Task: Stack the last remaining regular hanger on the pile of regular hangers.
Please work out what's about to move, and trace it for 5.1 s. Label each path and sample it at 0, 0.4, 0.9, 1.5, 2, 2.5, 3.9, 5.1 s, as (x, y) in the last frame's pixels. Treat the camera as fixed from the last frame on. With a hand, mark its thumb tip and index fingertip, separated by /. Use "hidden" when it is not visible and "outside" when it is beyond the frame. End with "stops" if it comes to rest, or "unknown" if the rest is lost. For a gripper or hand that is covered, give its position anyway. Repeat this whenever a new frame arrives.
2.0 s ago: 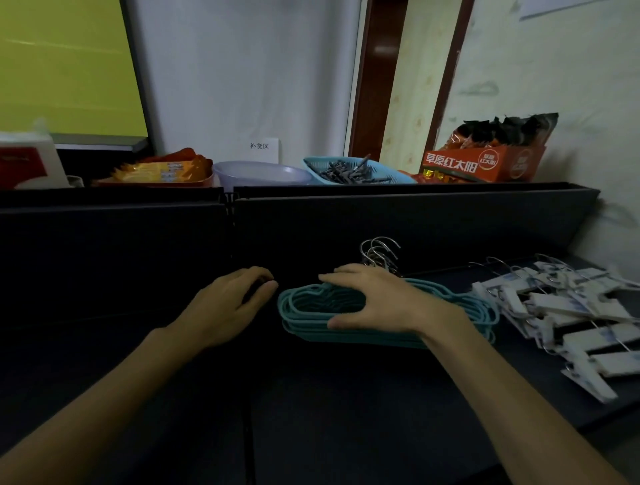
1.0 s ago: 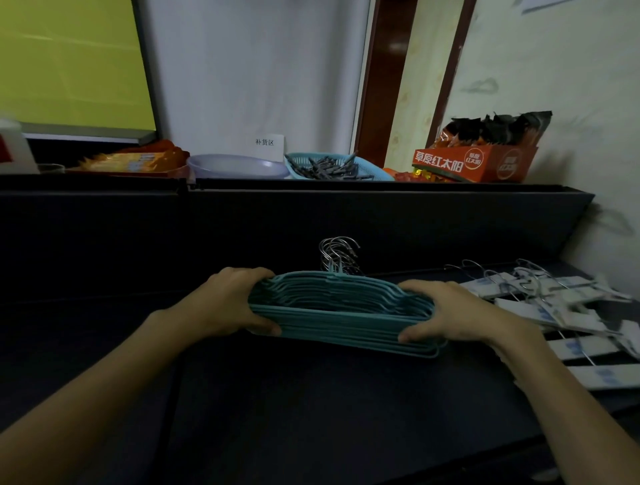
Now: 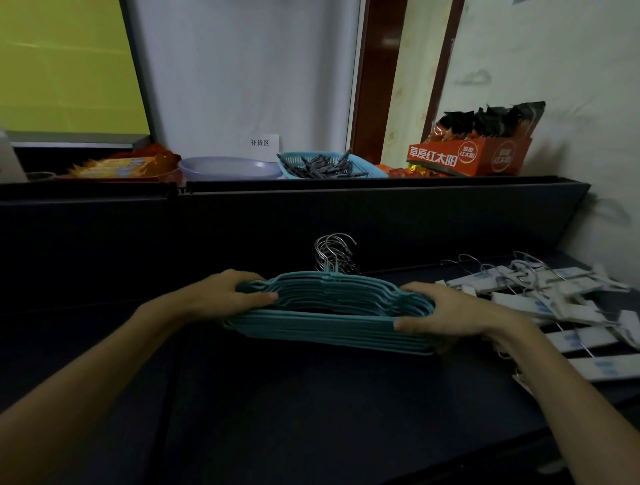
stack of teal hangers: (331, 311) (330, 309) (331, 313) (327, 317) (330, 324) (333, 330) (330, 329) (324, 330)
left hand: (283, 294)/(278, 295) (277, 311)/(279, 304) (250, 310)/(273, 301) (268, 324)/(277, 300) (270, 351)/(265, 287) (277, 360)/(263, 291) (288, 352)/(270, 288) (266, 334)/(267, 284)
right hand: (392, 323)/(386, 301) (386, 317)/(385, 309) (394, 326)/(396, 315) (394, 329)/(386, 310) (402, 344)/(392, 294) (383, 359)/(389, 298) (372, 352)/(382, 287) (372, 336)/(383, 285)

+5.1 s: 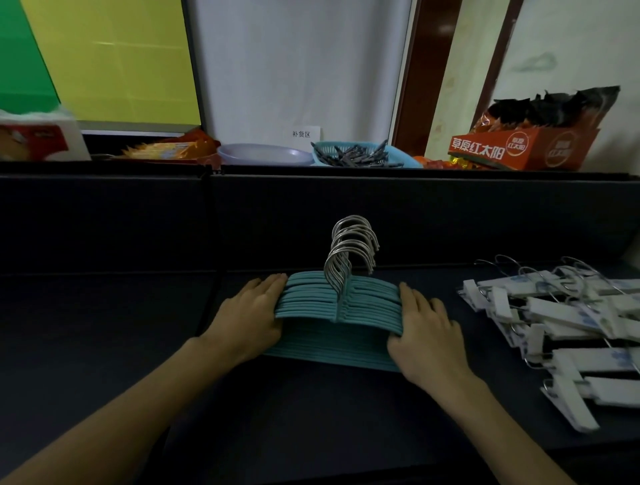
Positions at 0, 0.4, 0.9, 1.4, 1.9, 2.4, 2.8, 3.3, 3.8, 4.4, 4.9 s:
stack of teal hangers: (338, 316) (314, 289) (287, 270) stops
left hand: (282, 314)/(286, 266) (257, 299)/(257, 250) (239, 280)/(233, 239) (244, 279)/(234, 240) (204, 293)/(213, 248) (204, 290)/(207, 249) (204, 293)/(198, 252) (203, 294)/(206, 252) (238, 296)/(210, 253) (244, 290)/(216, 247) (239, 291)/(215, 250)
right hand: (387, 327)/(403, 277) (363, 302)/(374, 253) (328, 275)/(337, 243) (319, 277)/(333, 241) (358, 283)/(350, 246) (358, 281)/(350, 246) (359, 280)/(352, 262) (356, 279)/(351, 253) (321, 290)/(334, 250) (316, 281)/(343, 248) (327, 293)/(351, 247)

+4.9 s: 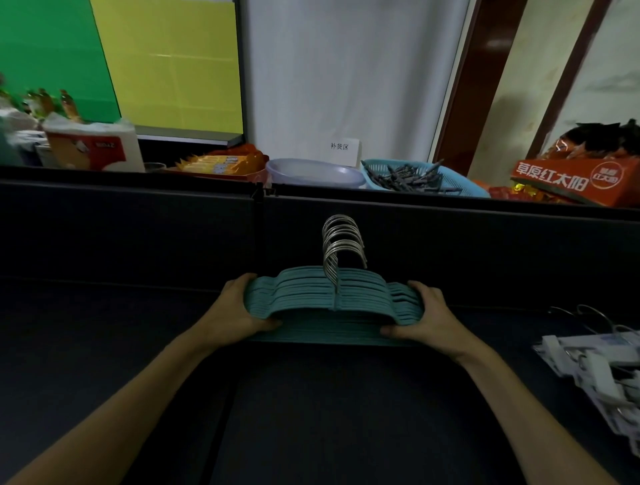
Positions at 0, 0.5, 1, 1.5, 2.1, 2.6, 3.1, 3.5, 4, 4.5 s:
stack of teal hangers: (333, 303) (346, 295) (335, 338) (320, 338) (317, 338) (319, 336) stops
left hand: (284, 323)/(259, 273) (290, 296)/(271, 266) (282, 328)/(256, 340) (268, 324)/(236, 338) (264, 329)/(247, 339) (249, 340)/(249, 330) (243, 338)/(246, 338) (249, 330)/(247, 331) (255, 339)/(254, 321) (272, 331)/(260, 314)
right hand: (379, 335)/(405, 281) (406, 311)/(423, 268) (399, 345)/(409, 341) (377, 340)/(384, 336) (387, 337)/(387, 327) (388, 336)/(393, 336) (389, 336)/(396, 337) (392, 346)/(391, 333) (388, 343)/(387, 334) (385, 339)/(389, 329)

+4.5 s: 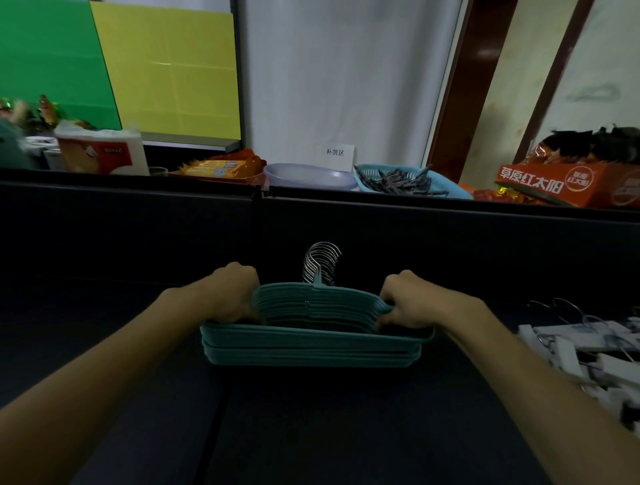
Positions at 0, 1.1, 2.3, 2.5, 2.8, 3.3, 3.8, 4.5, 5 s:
left hand: (269, 320)/(258, 305) (211, 310)/(216, 306) (201, 284)/(237, 301) (193, 294)/(228, 298) (191, 300)/(223, 301) (198, 296)/(228, 300) (196, 294)/(226, 299) (282, 296)/(283, 284) (283, 290)/(283, 284)
right hand: (373, 327)/(377, 319) (402, 322)/(384, 308) (428, 292)/(386, 310) (425, 299)/(389, 308) (422, 309)/(401, 323) (419, 311)/(398, 307) (425, 298)/(396, 319) (353, 302)/(354, 292) (350, 296)/(352, 289)

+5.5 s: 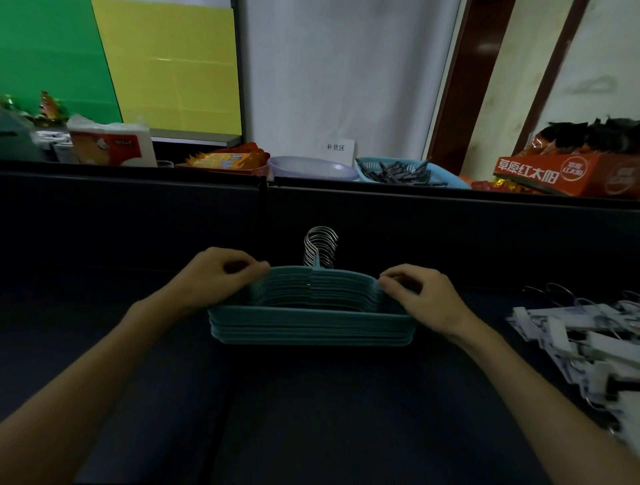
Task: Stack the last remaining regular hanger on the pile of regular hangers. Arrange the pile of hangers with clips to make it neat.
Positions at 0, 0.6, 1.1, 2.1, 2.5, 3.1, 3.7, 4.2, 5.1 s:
stack of teal hangers: (314, 306) (314, 305) (329, 304) stops
white clip hanger: (615, 348) (615, 348) (615, 348) (615, 348) (615, 348) (622, 359) (620, 344) (618, 337) outside
left hand: (266, 265)/(267, 272) (210, 274)/(240, 284) (248, 253)/(246, 241) outside/(612, 330) outside/(607, 326) outside/(627, 338) outside/(619, 322) outside/(629, 319) outside
right hand: (379, 282)/(377, 280) (425, 279)/(395, 289) (439, 289)/(435, 282) outside outside outside outside outside outside

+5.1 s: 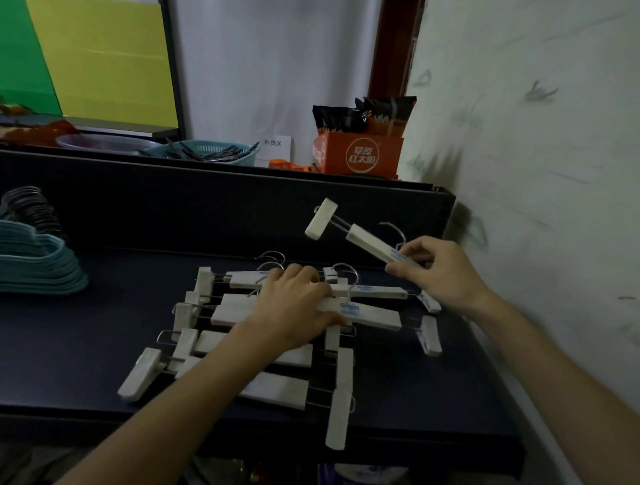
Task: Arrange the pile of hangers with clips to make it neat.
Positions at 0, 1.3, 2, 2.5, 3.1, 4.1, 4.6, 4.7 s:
white clip hanger: (350, 312) (325, 328) (324, 328) (317, 321) (265, 316) (243, 318) (254, 307) (257, 306)
white clip hanger: (390, 254) (327, 295) (297, 281) (297, 281) (297, 281) (236, 290) (260, 277) (265, 277)
left hand: (347, 314)/(335, 285) (267, 319)/(256, 283) (257, 309)/(252, 289) (250, 302)/(244, 285) (192, 294)/(190, 279) (178, 297)/(179, 271) (186, 294)/(184, 278) (189, 294)/(187, 276)
right hand: (384, 267)/(396, 257) (324, 300)/(328, 277) (280, 279)/(280, 264) (268, 284)/(267, 264) (221, 279)/(221, 259) (272, 316)/(278, 290) (286, 302)/(292, 279) (289, 302)/(295, 277)

